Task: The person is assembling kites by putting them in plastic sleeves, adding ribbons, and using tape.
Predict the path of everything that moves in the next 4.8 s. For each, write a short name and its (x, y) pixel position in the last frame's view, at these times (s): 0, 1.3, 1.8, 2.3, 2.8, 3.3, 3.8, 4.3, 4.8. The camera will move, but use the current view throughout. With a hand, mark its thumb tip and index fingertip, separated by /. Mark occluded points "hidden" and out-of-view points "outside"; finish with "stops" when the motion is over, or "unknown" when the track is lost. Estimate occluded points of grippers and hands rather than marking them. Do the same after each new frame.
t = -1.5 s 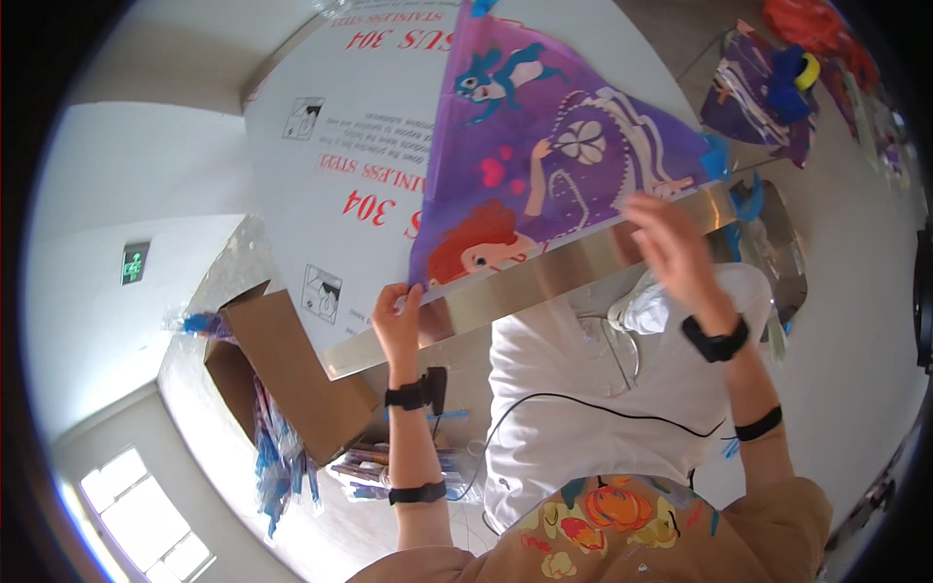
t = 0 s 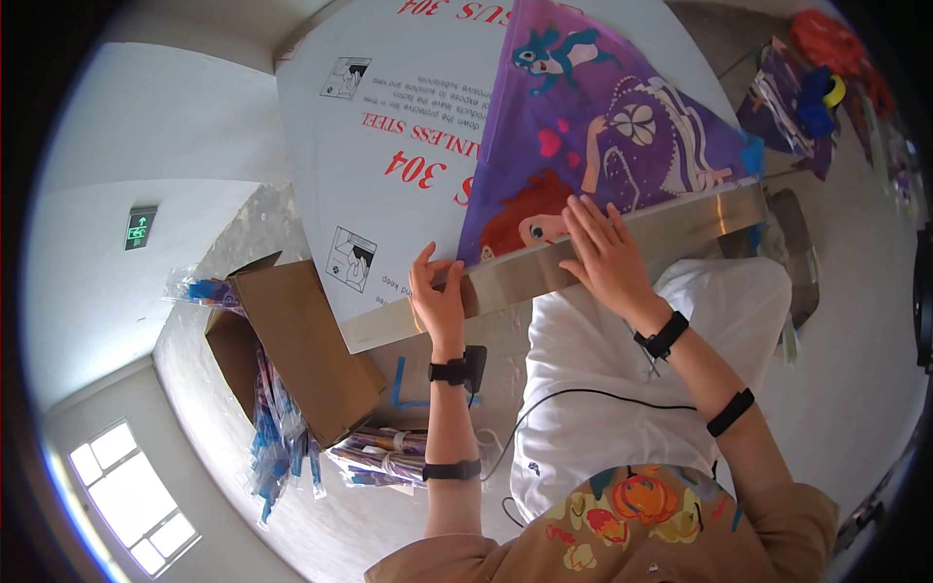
purple princess kite: (595, 138) (599, 136) (604, 122) (607, 127) (622, 125) (625, 124) (610, 130) (607, 127) (673, 123)
left hand: (461, 266)/(433, 247) (528, 276)/(509, 237) (531, 280)/(507, 243) (520, 282)/(499, 244) (508, 281)/(490, 245) (634, 259)/(621, 206) (534, 290)/(499, 239) (498, 287)/(467, 248) (664, 175)/(662, 152)
right hand: (565, 262)/(569, 209) (528, 286)/(517, 242) (526, 178)/(518, 139) (579, 274)/(583, 220) (717, 202)/(741, 168) (688, 214)/(710, 171) (632, 260)/(642, 205) (627, 259)/(638, 205) (720, 204)/(723, 186)

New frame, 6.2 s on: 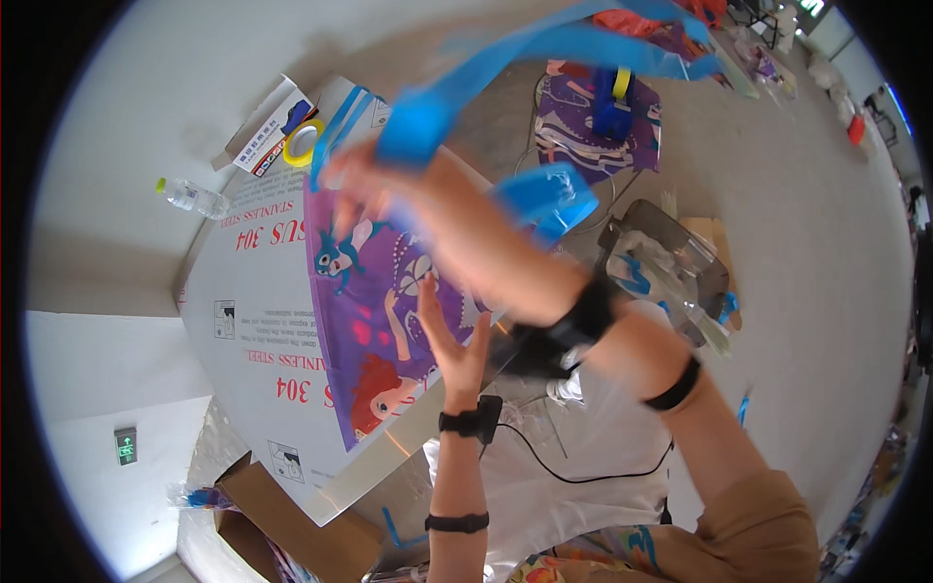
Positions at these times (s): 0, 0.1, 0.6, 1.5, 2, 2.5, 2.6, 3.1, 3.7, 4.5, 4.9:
purple princess kite: (391, 299) (409, 273) (400, 297) (398, 287) (397, 288) (394, 290) (395, 290) (392, 291) (398, 290) (383, 280) (375, 282)
blue ribbon tail: (430, 109) (368, 214) (376, 309) (507, 285) (510, 284) (482, 303) (477, 311) (476, 307) (481, 304) (444, 290) (467, 271)
left hand: (479, 316)/(433, 288) (443, 343)/(395, 315) (365, 360)/(358, 345) (400, 391)/(366, 349) (487, 348)/(445, 314) (496, 346)/(456, 316) (493, 349)/(458, 323) (468, 354)/(460, 324) (463, 345)/(458, 311) (400, 339)/(389, 340) (396, 327)/(379, 336)
right hand: (356, 179)/(343, 184) (294, 279)/(294, 291) (366, 255)/(358, 259) (603, 157)/(590, 155) (604, 154)/(589, 153) (524, 233)/(501, 219) (499, 276)/(465, 266) (499, 280)/(463, 271) (525, 298)/(498, 271) (502, 252)/(503, 246) (493, 246)/(497, 235)

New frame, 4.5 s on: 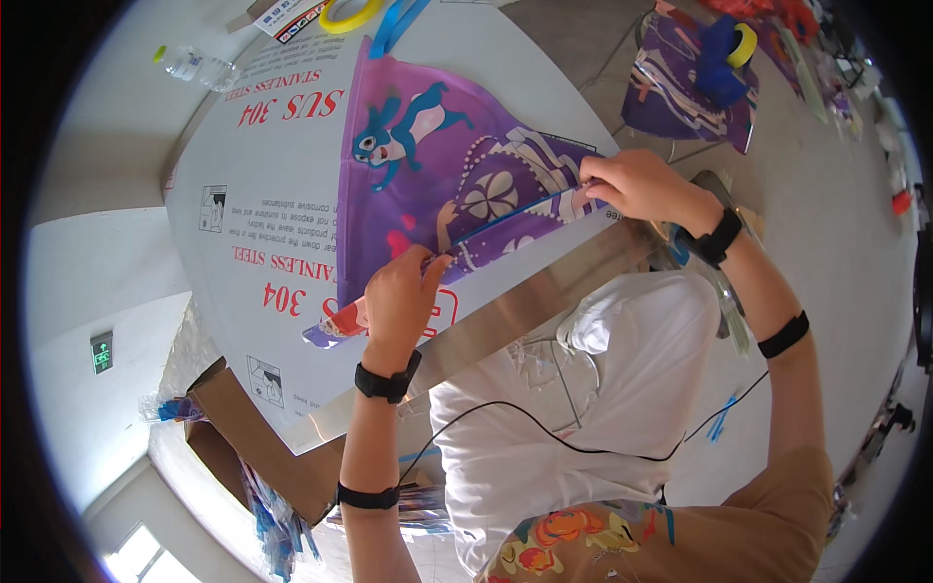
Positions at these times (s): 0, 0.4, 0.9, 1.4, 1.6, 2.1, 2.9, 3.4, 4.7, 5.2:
purple princess kite: (452, 189) (438, 189) (444, 183) (484, 186) (520, 170) hidden hidden hidden (460, 206) (448, 208)
blue ribbon tail: (513, 216) (552, 203) (598, 190) (641, 178) stops
thin white kite rod: hidden hidden hidden hidden hidden hidden hidden (643, 360) (588, 237) (446, 258)
left hand: (445, 263)/(428, 260) (440, 247)/(416, 254) (466, 273)/(447, 241) (489, 296)/(459, 240) (487, 297)/(454, 241) unknown
right hand: (594, 192)/(597, 186) (584, 181)/(592, 171) (582, 182)/(595, 170) (640, 139)/(645, 120) (651, 204)/(651, 184) (761, 339)/(760, 336) (648, 363)/(647, 365) (646, 368)/(645, 367) (737, 232)/(728, 217) (657, 168)/(642, 157)

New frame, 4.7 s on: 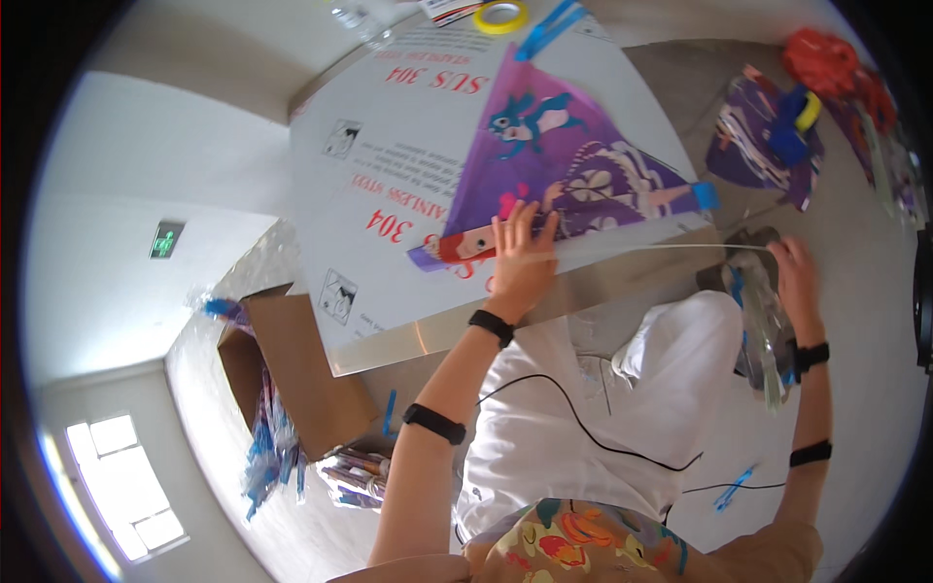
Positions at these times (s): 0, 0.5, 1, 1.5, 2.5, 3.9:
thin white kite rod: (656, 246) (536, 229) (548, 227) (556, 235) (616, 229) (590, 234)
left hand: (548, 251)/(553, 215) (553, 269)/(548, 227) (546, 268)/(545, 234) (538, 275)/(539, 240) (525, 286)/(533, 250) (539, 286)/(544, 245)
right hand: (783, 263)/(776, 248) (721, 194)/(710, 183) (746, 190)/(731, 177) (750, 195)/(736, 182) (808, 138)/(806, 145) (787, 166)/(786, 162)

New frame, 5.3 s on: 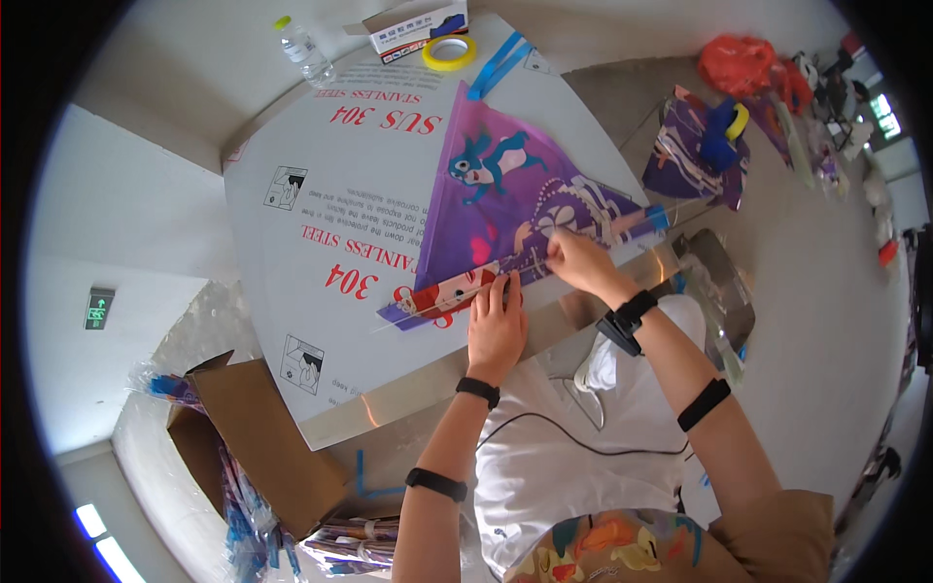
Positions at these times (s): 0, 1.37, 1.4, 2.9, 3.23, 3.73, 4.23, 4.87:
purple princess kite: (518, 211) (517, 228) (518, 229) (545, 227) stops
blue ribbon tail: (499, 66) (552, 72) (561, 78) (583, 137) (581, 139) (585, 142) (580, 139) (677, 164)
thin white kite rod: (532, 265) (536, 264) (537, 264) (576, 252) stops
left hand: (516, 310)/(513, 273) (517, 312)/(515, 276) (516, 311)/(515, 276) (526, 267)/(518, 234) (527, 267)/(520, 234) (531, 266)/(528, 234) (532, 268)/(531, 236) unknown
right hand: (551, 255)/(552, 243) (517, 163)/(511, 161) (528, 172)/(523, 169) (630, 201)/(641, 186) (616, 212)/(627, 196) (622, 208)/(631, 213) (608, 179)/(629, 170) (734, 124)/(725, 116)

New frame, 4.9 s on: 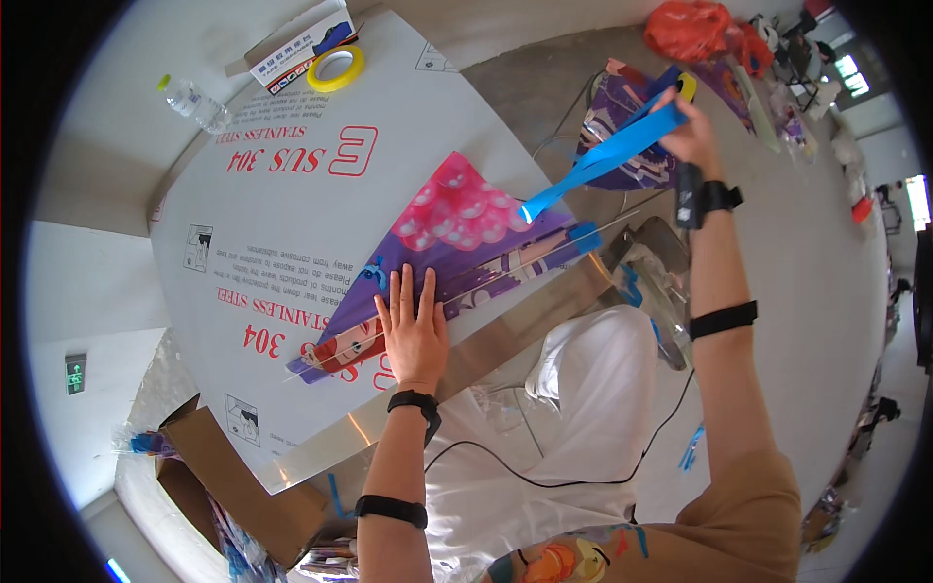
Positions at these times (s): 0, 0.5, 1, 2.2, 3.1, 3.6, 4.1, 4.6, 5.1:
blue ribbon tail: (612, 150) (584, 136) (543, 196) (541, 197) (540, 200) (538, 199) (530, 199) (539, 193) (628, 138)
right hand: (678, 97)/(667, 89) (622, 131)/(627, 96) (574, 192)/(574, 185) (589, 160)/(585, 149) (562, 186)/(562, 186) (590, 219)/(568, 214) (549, 172)/(541, 189) (563, 151)/(559, 145) (699, 81)/(689, 68)

